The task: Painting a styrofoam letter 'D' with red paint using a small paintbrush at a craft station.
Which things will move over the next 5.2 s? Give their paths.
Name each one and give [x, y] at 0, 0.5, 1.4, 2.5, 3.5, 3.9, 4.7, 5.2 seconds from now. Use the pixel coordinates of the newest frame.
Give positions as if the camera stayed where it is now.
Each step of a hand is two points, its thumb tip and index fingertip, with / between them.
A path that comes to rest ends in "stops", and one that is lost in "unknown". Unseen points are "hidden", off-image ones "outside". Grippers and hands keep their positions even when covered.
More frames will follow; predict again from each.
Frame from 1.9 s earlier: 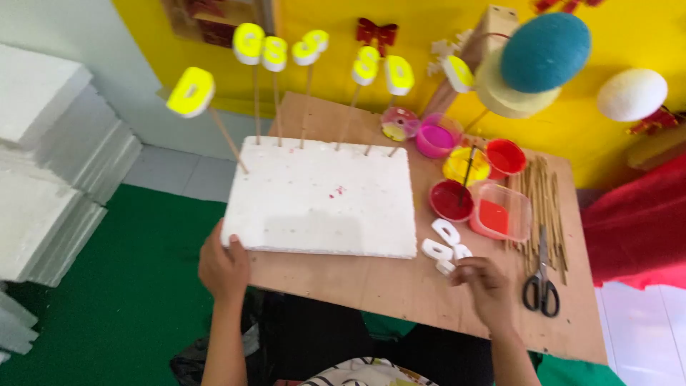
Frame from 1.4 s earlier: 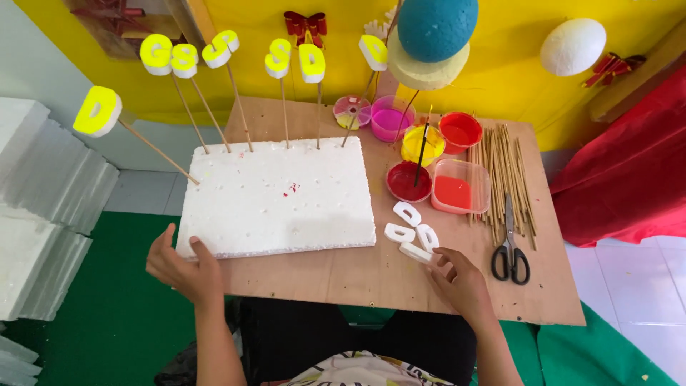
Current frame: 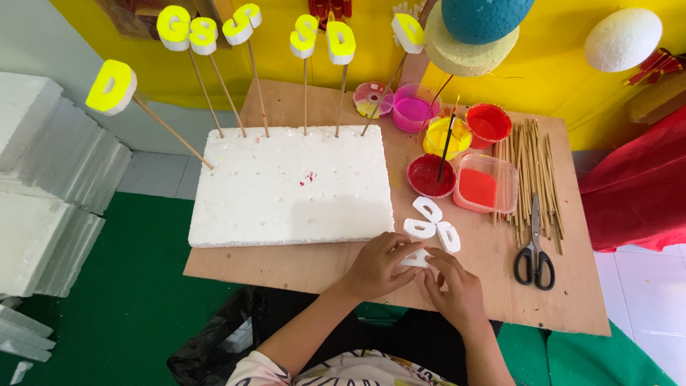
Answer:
styrofoam letter D: [416, 258] [406, 260] [411, 260] [349, 203] [389, 177] [391, 175] [404, 182] [405, 184]
small black-handled paintbrush: [446, 146] [446, 146] [471, 139] [507, 214] [474, 179] [474, 184] [443, 202] [443, 200]
left hand: [422, 270]/[424, 243] [408, 265]/[419, 240] [408, 265]/[420, 244] [328, 207]/[341, 181] [379, 166]/[402, 159] [381, 168]/[403, 158] [401, 183]/[413, 171] [401, 188]/[415, 172]
right hand: [427, 271]/[429, 260] [488, 174]/[484, 165] [477, 131]/[467, 123] [496, 207]/[500, 197] [468, 177]/[468, 175] [465, 181]/[474, 183] [419, 200]/[426, 204] [409, 195]/[426, 204]

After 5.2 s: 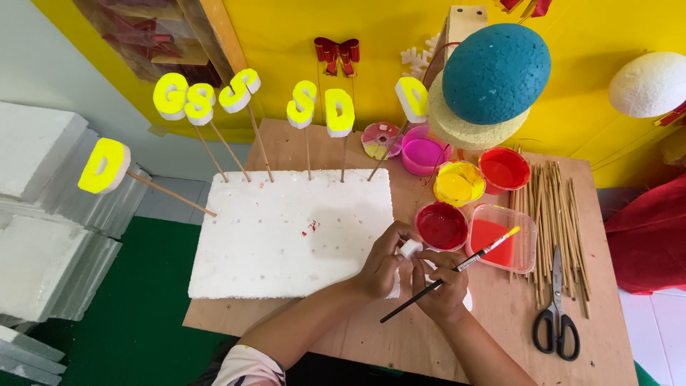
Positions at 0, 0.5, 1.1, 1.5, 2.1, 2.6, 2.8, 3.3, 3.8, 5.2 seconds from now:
styrofoam letter D: [411, 249] [411, 251] [401, 244] [392, 236] stops
small black-handled paintbrush: [450, 274] [448, 273] [446, 283] [445, 275] [431, 280] [433, 289] [450, 286] [457, 275] stops
left hand: [406, 256]/[421, 238] [405, 257]/[422, 245] [393, 238]/[411, 230] [384, 227]/[404, 223] [378, 217]/[401, 215] [378, 218]/[395, 212] [379, 217]/[396, 214] [379, 219]/[394, 209] stops
right hand: [416, 258]/[433, 273] [414, 260]/[431, 276] [426, 291]/[433, 285] [425, 287]/[428, 279] [430, 306]/[424, 267] [424, 283]/[423, 272] [437, 279]/[441, 276] [443, 265]/[449, 263] [442, 264]/[448, 263] [448, 265]/[453, 264]

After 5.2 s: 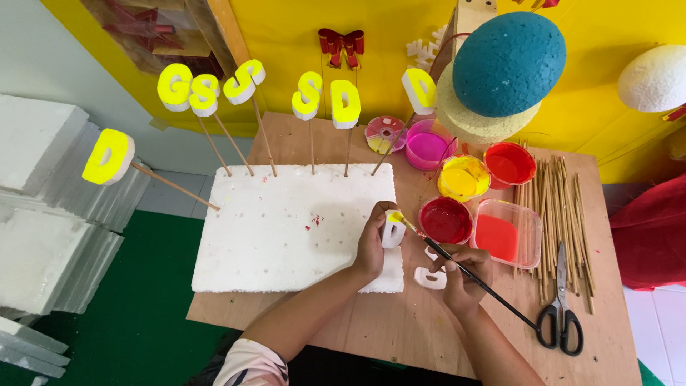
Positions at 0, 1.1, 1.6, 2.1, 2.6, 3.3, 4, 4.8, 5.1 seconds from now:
right hand: [453, 260]/[458, 259] [452, 261]/[458, 259] [453, 261]/[458, 259] [453, 258]/[459, 258] [463, 263]/[468, 261] [460, 261]/[470, 257] [437, 265]/[439, 267] [437, 263]/[437, 266] [448, 264]/[449, 265]

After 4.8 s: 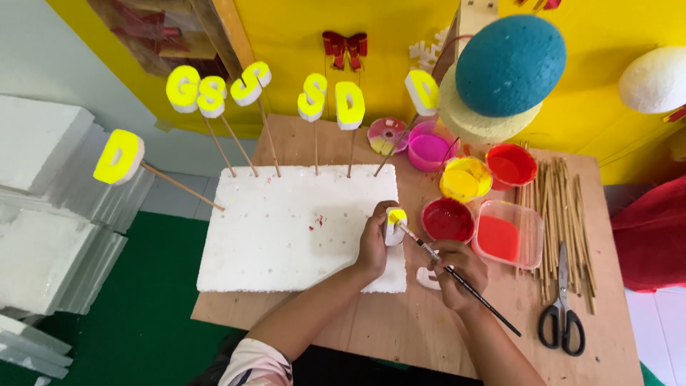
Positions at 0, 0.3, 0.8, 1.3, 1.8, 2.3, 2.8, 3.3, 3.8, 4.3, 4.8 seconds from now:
small black-handled paintbrush: [456, 276] [463, 274] [459, 279] [461, 278] [459, 277] [461, 279] [463, 277] [465, 280] [458, 282] [478, 271] [474, 268]
right hand: [438, 263]/[439, 266] [449, 264]/[451, 265] [442, 266]/[442, 268] [440, 264]/[441, 266] [441, 262]/[441, 266] [442, 265]/[443, 268] [447, 263]/[445, 267] [448, 266]/[452, 265] [437, 267]/[441, 268] [468, 261]/[476, 258] [459, 255]/[464, 255]

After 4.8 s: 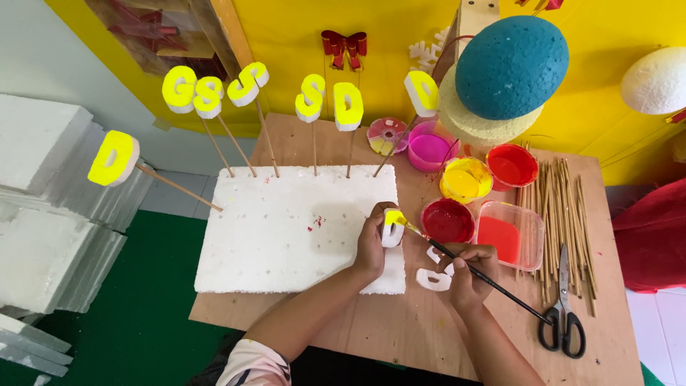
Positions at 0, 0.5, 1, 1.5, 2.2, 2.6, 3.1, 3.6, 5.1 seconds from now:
small black-handled paintbrush: [474, 270] [474, 275] [472, 273] [472, 276] [474, 276] [478, 275] [479, 279] [447, 284] [448, 288]
right hand: [459, 257]/[464, 256] [459, 261]/[465, 260] [457, 260]/[461, 259] [453, 259]/[459, 259] [456, 259]/[461, 261] [464, 262]/[470, 261] [461, 265]/[467, 262] [432, 269]/[436, 272] [433, 276]/[438, 276]

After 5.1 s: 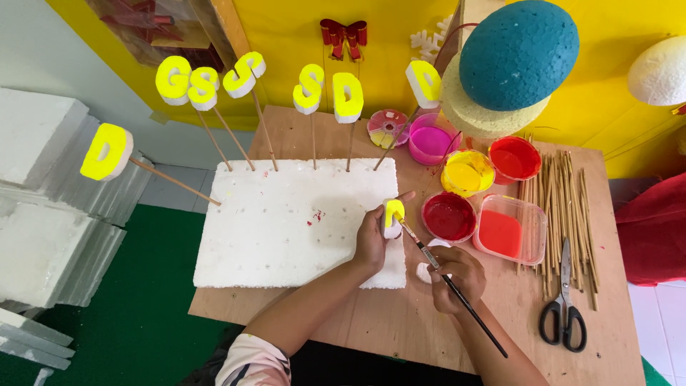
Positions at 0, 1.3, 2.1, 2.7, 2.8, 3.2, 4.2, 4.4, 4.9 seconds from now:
small black-handled paintbrush: [449, 284] [446, 285] [447, 294] [447, 294] [448, 295] [454, 298] [524, 235] [520, 234] [518, 230]
right hand: [434, 272]/[440, 272] [434, 274]/[438, 273] [429, 277]/[433, 277] [429, 276]/[432, 277] [429, 278]/[431, 278] [436, 280]/[437, 280] [520, 226]/[519, 217] [514, 228]/[511, 216] [510, 221]/[515, 215]

